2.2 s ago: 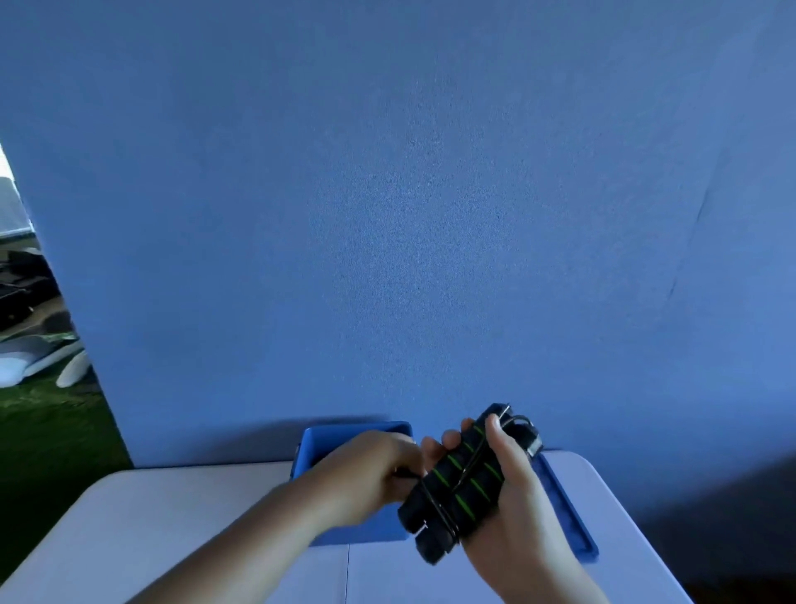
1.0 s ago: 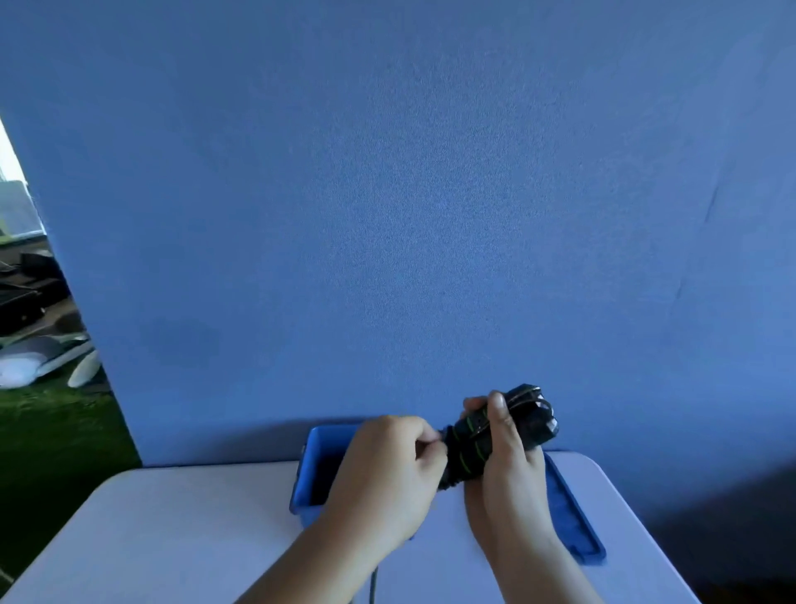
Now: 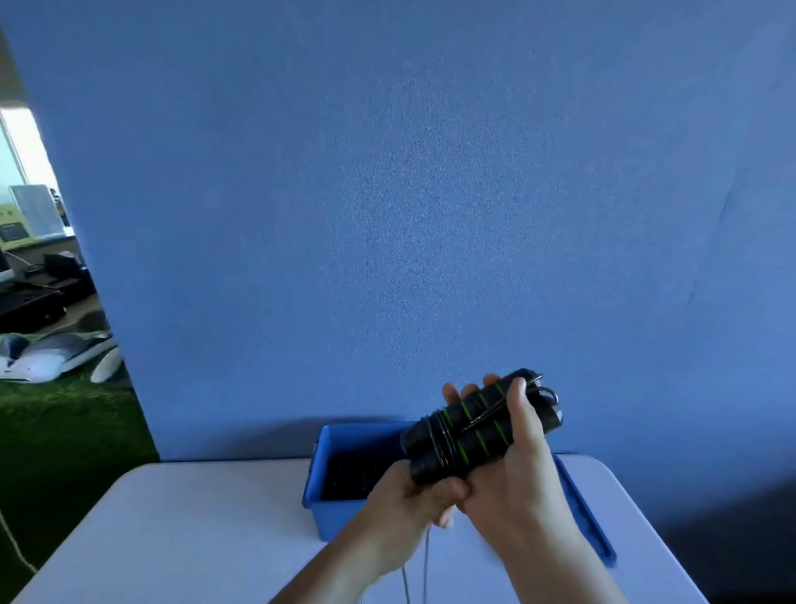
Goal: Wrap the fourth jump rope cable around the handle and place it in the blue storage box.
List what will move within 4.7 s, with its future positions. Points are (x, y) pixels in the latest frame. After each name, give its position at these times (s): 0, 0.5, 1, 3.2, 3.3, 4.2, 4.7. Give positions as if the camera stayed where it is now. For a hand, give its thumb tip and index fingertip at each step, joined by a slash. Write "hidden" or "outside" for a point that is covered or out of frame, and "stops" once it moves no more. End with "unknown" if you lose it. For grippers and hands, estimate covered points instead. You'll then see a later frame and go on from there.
black and green jump rope: (480, 427) (464, 463) (462, 486) (454, 414) (448, 412) (451, 436) (437, 438)
right hand: (518, 381)/(483, 378) (491, 399)/(445, 406) (447, 450)/(433, 450) unknown

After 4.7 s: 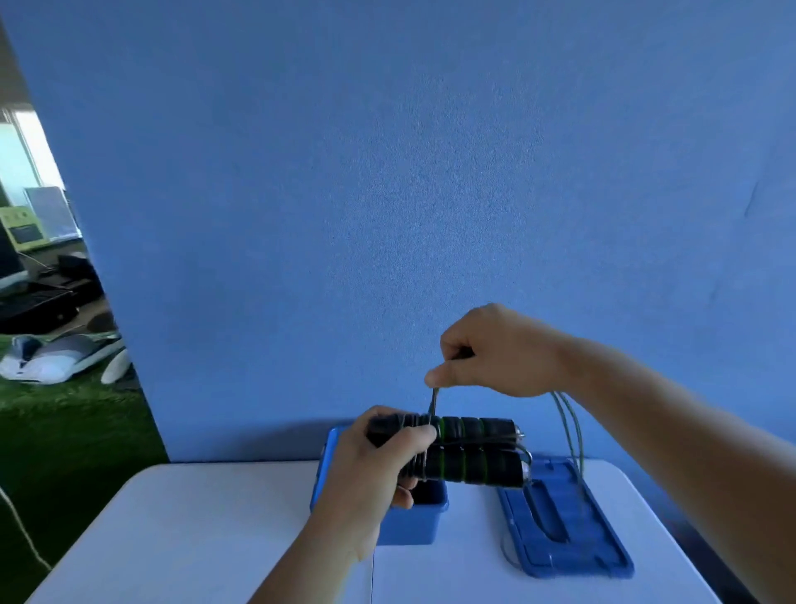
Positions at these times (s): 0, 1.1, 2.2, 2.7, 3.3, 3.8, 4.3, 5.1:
black and green jump rope: (448, 450) (446, 434) (443, 445) (432, 431) (446, 436) (446, 452) (426, 427) (451, 434)
left hand: (432, 434)/(421, 437) (423, 415)/(420, 426) (426, 424)/(414, 434) (416, 414)/(405, 429) (427, 416)/(419, 426) (435, 424)/(424, 435) (409, 405)/(396, 418) (427, 410)/(423, 421)
right hand: (426, 373)/(474, 370) (436, 494)/(431, 531) (437, 377)/(474, 398) (438, 453)/(455, 477) (451, 476)/(461, 513) (453, 411)/(489, 402) (445, 395)/(457, 421) (472, 469)/(458, 421)

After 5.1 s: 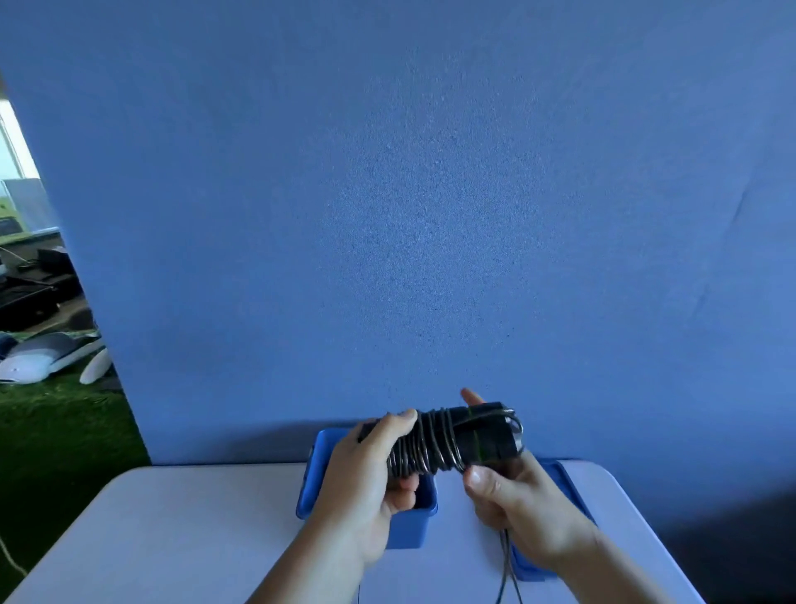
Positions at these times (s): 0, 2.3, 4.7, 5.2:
black and green jump rope: (442, 441) (429, 456) (452, 487) (442, 488)
right hand: (462, 479)/(448, 427) (464, 441)/(481, 475) (489, 446)/(468, 453) (481, 480)/(494, 502)

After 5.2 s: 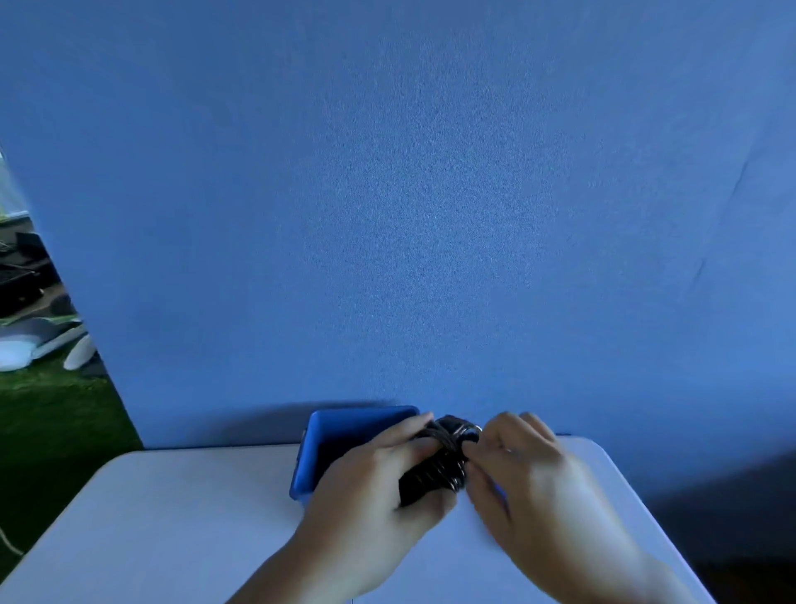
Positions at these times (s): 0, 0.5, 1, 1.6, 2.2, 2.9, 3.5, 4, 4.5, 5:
black and green jump rope: (433, 468) (431, 479) (429, 478) (433, 477) (434, 492) (435, 486) (430, 479) (434, 470) (442, 475) (439, 530)
left hand: (447, 496)/(444, 434) (446, 504)/(446, 447) (443, 495)/(442, 440) (462, 499)/(443, 450) (453, 518)/(451, 474) (464, 502)/(448, 469) (450, 490)/(436, 464) (448, 482)/(437, 457) (441, 471)/(438, 479) (449, 491)/(442, 477)
right hand: (473, 460)/(486, 482) (460, 470)/(479, 481) (453, 458)/(461, 473) (470, 448)/(459, 434) (474, 508)/(451, 468) (467, 484)/(463, 476) (457, 455)/(453, 468) (464, 450)/(485, 472) (457, 470)/(446, 481) (453, 466)/(459, 491)

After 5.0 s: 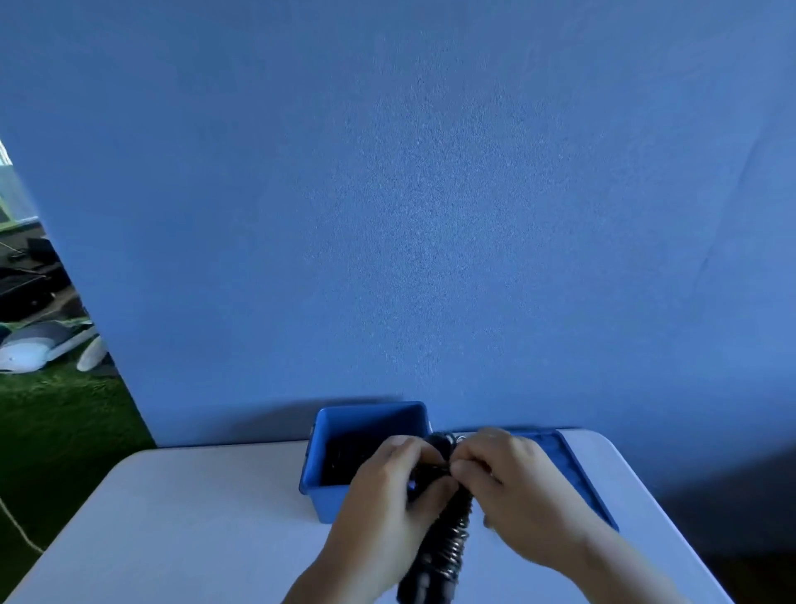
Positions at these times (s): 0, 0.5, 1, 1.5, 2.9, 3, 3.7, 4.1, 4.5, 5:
black and green jump rope: (445, 521) (439, 500) (444, 493) (430, 484) (399, 485) (393, 484) (331, 483) (343, 469) (361, 441) (372, 444)
left hand: (455, 483)/(448, 469) (419, 457)/(422, 462) (432, 458)/(441, 452) (424, 444)/(429, 447) (376, 426)/(397, 415) (366, 425)/(394, 420) (302, 431)/(340, 433) (330, 461)/(342, 444) (357, 433)/(363, 438) (368, 444)/(370, 449)
right hand: (459, 458)/(465, 483) (434, 462)/(428, 458) (437, 454)/(428, 462) (441, 457)/(426, 466) (425, 454)/(431, 462) (410, 480)/(417, 474) (336, 500)/(344, 477) (353, 472)/(348, 469) (367, 443)/(368, 454) (384, 453)/(387, 460)

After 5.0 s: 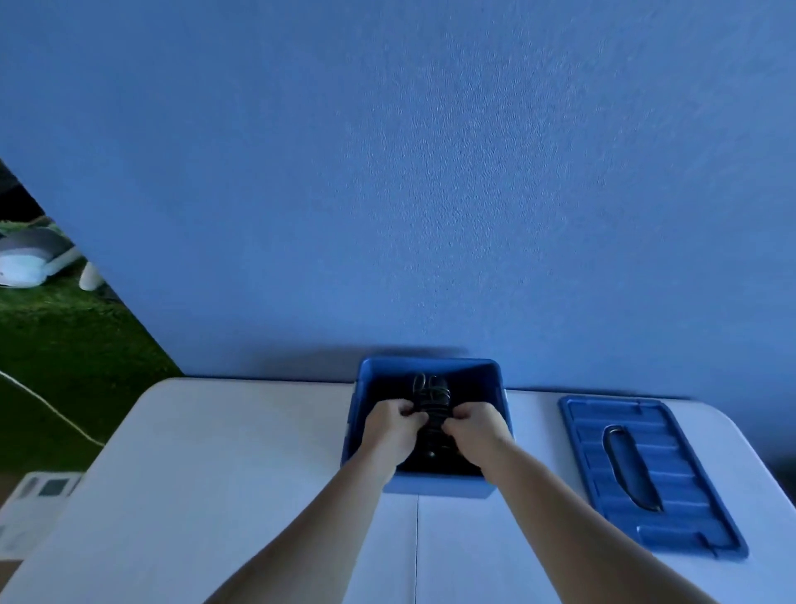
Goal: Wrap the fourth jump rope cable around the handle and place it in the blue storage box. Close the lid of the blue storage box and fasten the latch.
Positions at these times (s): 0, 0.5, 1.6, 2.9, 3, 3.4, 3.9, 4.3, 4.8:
black and green jump rope: (432, 416) (432, 418) outside outside outside outside outside outside hidden
blue storage box: (428, 426) (428, 426) (442, 462) outside stops
blue box lid with handle: (649, 473) (649, 473) (649, 473) (649, 473) (649, 473) (649, 473) (643, 473) (631, 480) (629, 480)
left hand: (426, 415)/(429, 422) (423, 418)/(420, 424) (361, 473)/(351, 426) (412, 576)/(392, 507) (445, 545)/(425, 483) (577, 481)/(569, 443) (598, 474)/(601, 429) (600, 493)/(578, 452) (587, 494)/(577, 474)
right hand: (447, 431)/(451, 441) (442, 427)/(451, 431) (527, 483)/(526, 449) outside/(589, 575) (599, 586)/(610, 562) (666, 534)/(682, 515) (639, 525)/(678, 516) (711, 555)/(700, 503) (723, 517)/(721, 488)

